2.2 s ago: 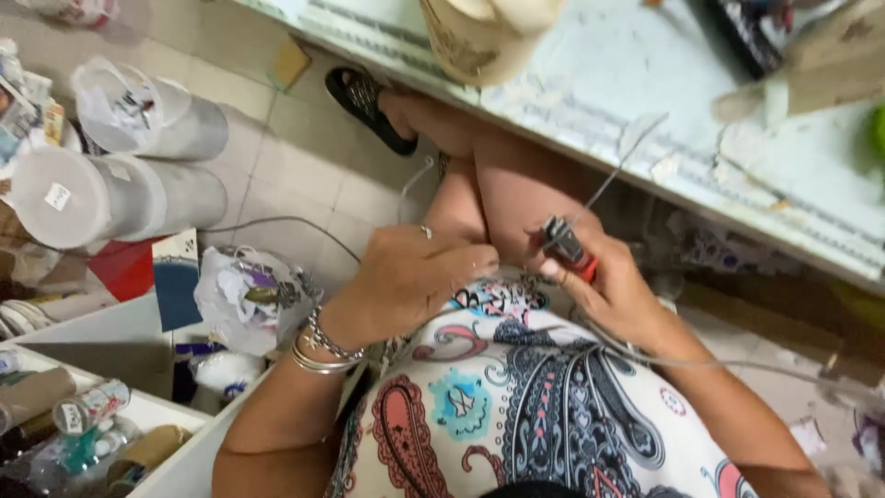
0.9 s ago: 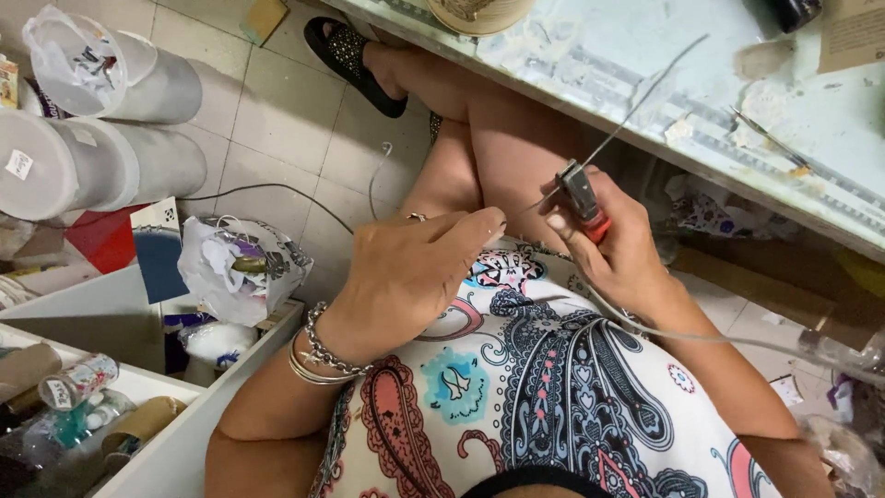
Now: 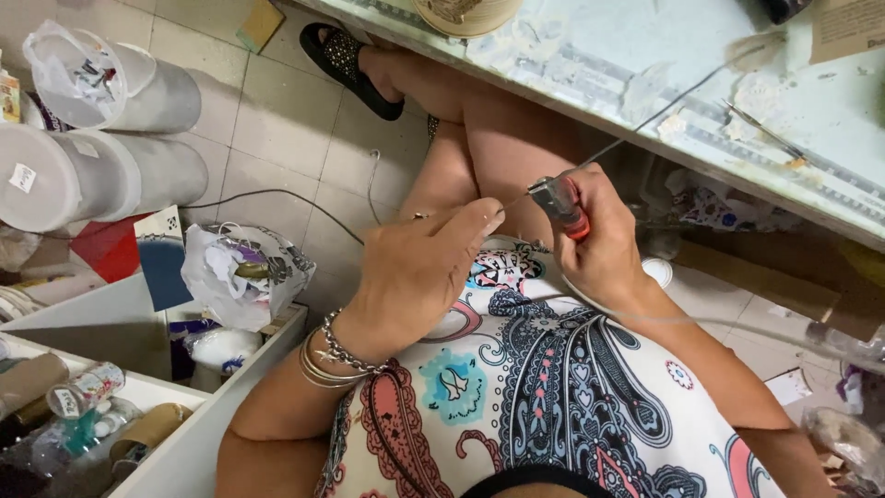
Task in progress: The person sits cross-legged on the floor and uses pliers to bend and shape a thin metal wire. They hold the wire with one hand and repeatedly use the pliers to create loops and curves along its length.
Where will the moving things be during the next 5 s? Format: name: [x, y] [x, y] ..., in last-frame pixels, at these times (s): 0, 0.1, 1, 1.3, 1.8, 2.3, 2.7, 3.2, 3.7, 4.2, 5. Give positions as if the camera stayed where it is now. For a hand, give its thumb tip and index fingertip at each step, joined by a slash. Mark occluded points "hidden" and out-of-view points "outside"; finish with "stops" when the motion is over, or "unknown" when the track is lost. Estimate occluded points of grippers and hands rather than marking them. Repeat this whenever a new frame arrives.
red-handled pliers: [563, 208] [573, 211] [603, 210] [592, 200] [583, 216] [588, 209] [626, 184] [593, 221] [604, 231] [591, 238] [581, 235]
thin metal wire: [520, 198] [532, 198] [559, 212] [552, 201] [555, 205] [560, 199] [578, 222] [578, 229] [606, 219] [579, 211] [567, 208]
left hand: [486, 224]/[505, 211] [486, 230]/[510, 217] [446, 222]/[468, 237] [443, 215]/[469, 239] [452, 226]/[487, 228] [510, 242]/[508, 219] [471, 219]/[499, 230] [507, 201]/[520, 228] [523, 237]/[537, 237] [523, 249]/[538, 247] [518, 224]/[516, 230]
right hand: [556, 207]/[558, 195] [547, 211]/[553, 195] [581, 196]/[579, 193] [563, 208]/[564, 189] [574, 214]/[567, 205] [575, 220]/[569, 214] [582, 201]/[576, 179] [580, 223]/[561, 198] [595, 255]/[568, 196] [585, 249]/[570, 215] [561, 248]/[555, 216]

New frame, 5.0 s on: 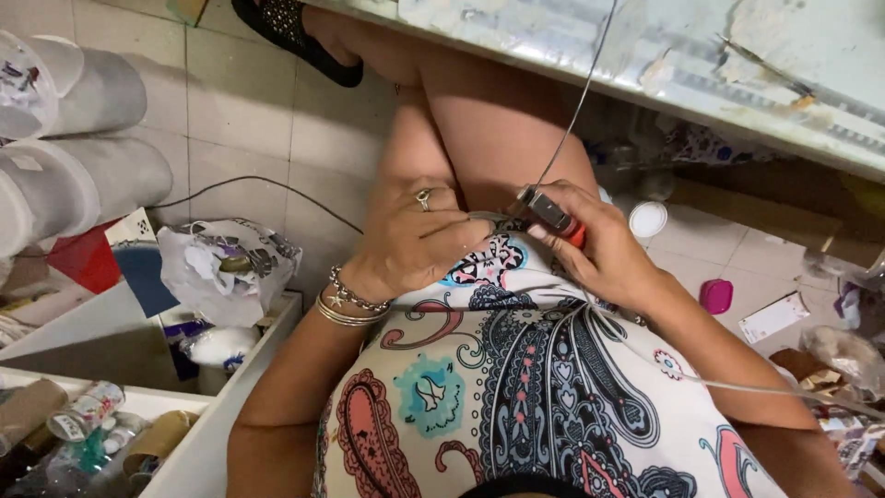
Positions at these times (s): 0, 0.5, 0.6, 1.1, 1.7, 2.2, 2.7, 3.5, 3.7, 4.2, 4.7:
red-handled pliers: [553, 216] [566, 214] [571, 215] [554, 217] [548, 211] [595, 179] [596, 171] [548, 191] [549, 194] [594, 140] [579, 152]
thin metal wire: [534, 190] [539, 205] [542, 207] [539, 195] [549, 181] [553, 171] [540, 172] [550, 158] [542, 164] [496, 182] [495, 177]
left hand: [479, 217]/[479, 223] [483, 233]/[505, 231] [478, 227]/[502, 228] [472, 225]/[508, 226] [486, 231]/[503, 225] [478, 237]/[496, 236] [479, 229]/[496, 215] [468, 222]/[487, 214] [471, 234]/[487, 211] [413, 240]/[449, 201] [444, 239]/[470, 232]
right hand: [533, 233]/[523, 196] [545, 226]/[552, 208] [550, 214]/[562, 202] [534, 223]/[539, 196] [546, 204]/[542, 194] [569, 187]/[567, 159] [563, 173]/[570, 162] [554, 192]/[551, 174] [547, 200]/[548, 176] [550, 174]/[549, 166] [542, 184]/[539, 179]

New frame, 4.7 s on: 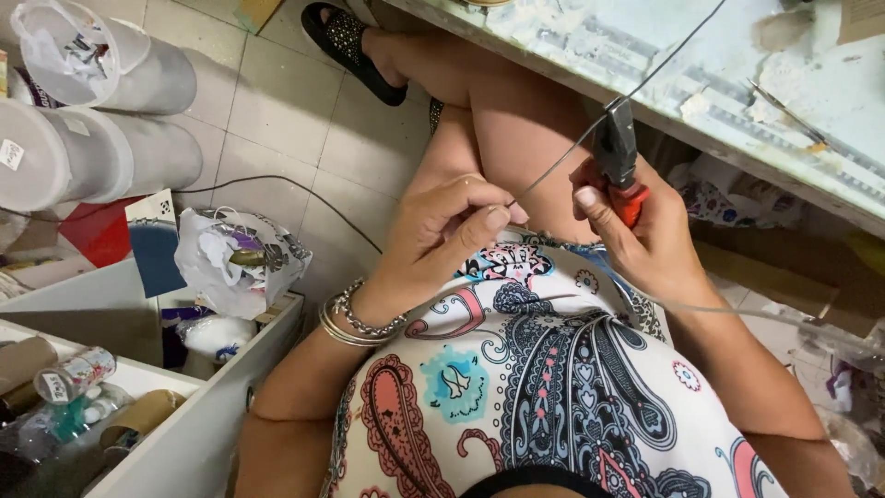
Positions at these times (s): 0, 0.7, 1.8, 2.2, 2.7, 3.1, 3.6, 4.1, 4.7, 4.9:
red-handled pliers: [621, 166] [605, 226] [610, 212] [630, 201] [621, 212] [618, 209] [620, 202] [624, 204] [615, 210] [610, 208]
thin metal wire: [546, 174] [591, 217] [602, 197] [606, 198] [616, 206] [611, 197] [612, 186] [611, 197] [612, 198] [604, 197]
left hand: [502, 215]/[522, 216] [517, 234]/[530, 239] [535, 219]/[544, 213] [553, 207]/[555, 225] [566, 217]/[545, 236] [569, 206]/[569, 246] [553, 221]/[564, 240] [552, 208]/[570, 234] [555, 215]/[548, 258] [547, 224]/[534, 258]
right hand: [583, 191]/[580, 188] [590, 228]/[567, 188] [617, 213]/[596, 201] [617, 193]/[603, 179] [607, 201]/[602, 184] [599, 199]/[590, 184] [622, 210]/[613, 195] [617, 200]/[603, 176] [621, 193]/[602, 177] [604, 207]/[593, 162]

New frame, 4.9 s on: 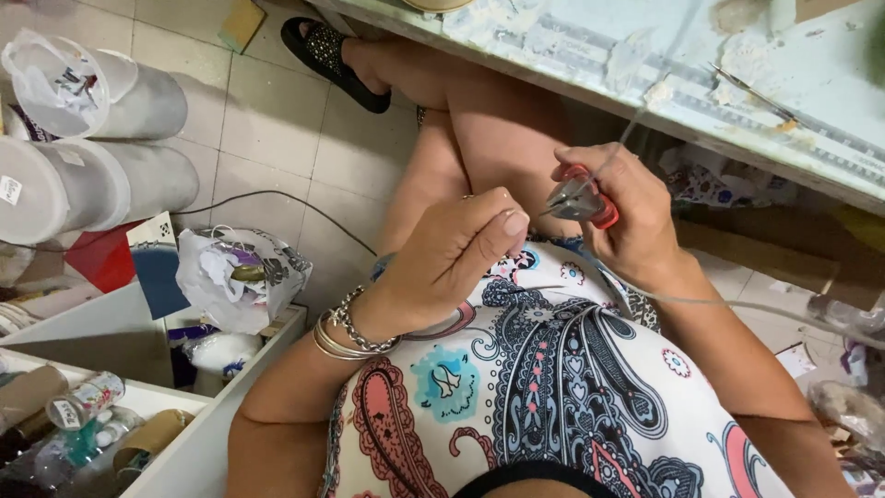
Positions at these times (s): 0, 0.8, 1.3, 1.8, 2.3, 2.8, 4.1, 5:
red-handled pliers: [585, 199] [578, 216] [584, 220] [543, 245] [520, 257] [507, 237] [664, 153] [687, 167]
thin metal wire: [574, 190] [585, 211] [609, 209] [579, 195] [519, 157] [429, 130] [473, 192] [493, 224]
left hand: [513, 220]/[508, 254] [537, 244]/[524, 259] [541, 246]/[533, 263] [556, 229]/[575, 197] [525, 170]/[566, 161] [425, 148]/[466, 156] [443, 216]/[454, 216] [448, 245]/[453, 264]
right hand: [577, 199]/[564, 155] [572, 233]/[565, 182] [589, 232]/[571, 186] [540, 243]/[541, 220] [520, 235]/[522, 232] [511, 225]/[496, 204] [632, 131]/[650, 81] [664, 133]/[669, 137]

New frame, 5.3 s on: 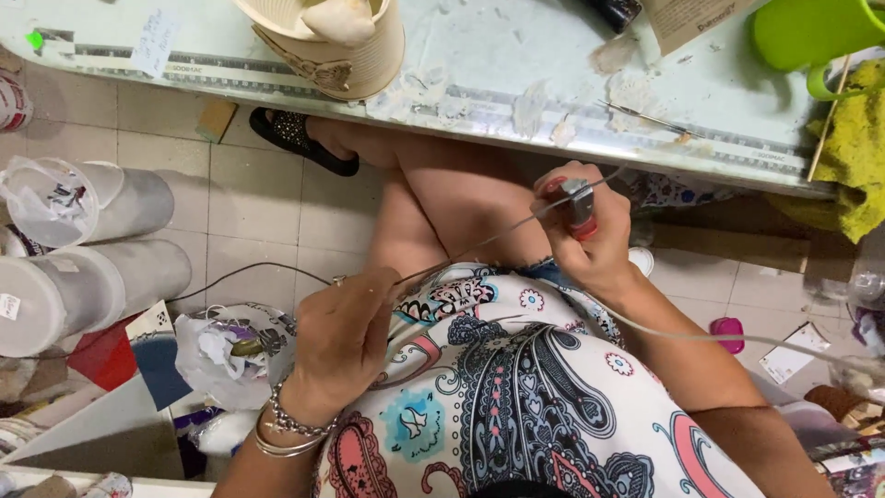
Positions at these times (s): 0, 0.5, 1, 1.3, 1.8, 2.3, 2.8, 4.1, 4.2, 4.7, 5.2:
red-handled pliers: [578, 208] [528, 221] [538, 212] [543, 209] [513, 237] [539, 215] [526, 221] [535, 227] [531, 223] [554, 205] [528, 227]
thin metal wire: [429, 270] [434, 258] [439, 255] [444, 262] [418, 273] [441, 257] [449, 251] [467, 267] [460, 264] stops
left hand: [384, 293]/[395, 295] [453, 254]/[466, 229] [452, 254]/[460, 234] [451, 253]/[459, 230] [460, 249]/[470, 232] [445, 248]/[457, 240] [456, 256]/[462, 243] [471, 260]/[492, 254] [470, 252]/[467, 243] stops
right hand: [538, 203]/[546, 194] [513, 211]/[505, 188] [527, 201]/[521, 164] [524, 199]/[526, 188] [502, 225]/[505, 223] [516, 207]/[516, 192] [514, 209]/[505, 176] [505, 236]/[506, 226] [510, 232]/[511, 214] [522, 206]/[526, 196] [509, 226]/[504, 211]

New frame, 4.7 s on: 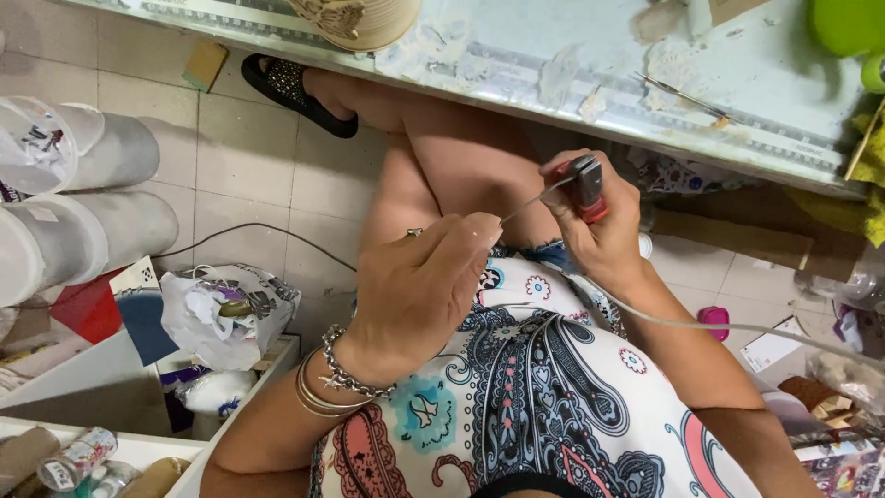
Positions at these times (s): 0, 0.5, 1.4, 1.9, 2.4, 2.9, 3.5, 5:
red-handled pliers: [588, 188] [555, 210] [560, 205] [609, 174] [687, 123] [757, 99] [771, 96] [800, 82]
thin metal wire: [473, 238] [473, 245] [486, 215] [528, 197] [440, 164] [433, 150] [532, 156] [393, 129]
left hand: [487, 242]/[490, 225] [491, 242]/[497, 229] [444, 245]/[449, 228] [419, 249]/[445, 238] [404, 220]/[429, 229] [420, 190]/[443, 206] [528, 199]/[535, 215] [364, 187]/[378, 149]
right hand: [546, 186]/[550, 175] [528, 206]/[525, 190] [521, 215]/[518, 174] [555, 178]/[556, 167] [661, 153]/[708, 87] [727, 133]/[790, 61] [545, 158]/[512, 173] [798, 121]/[778, 132]

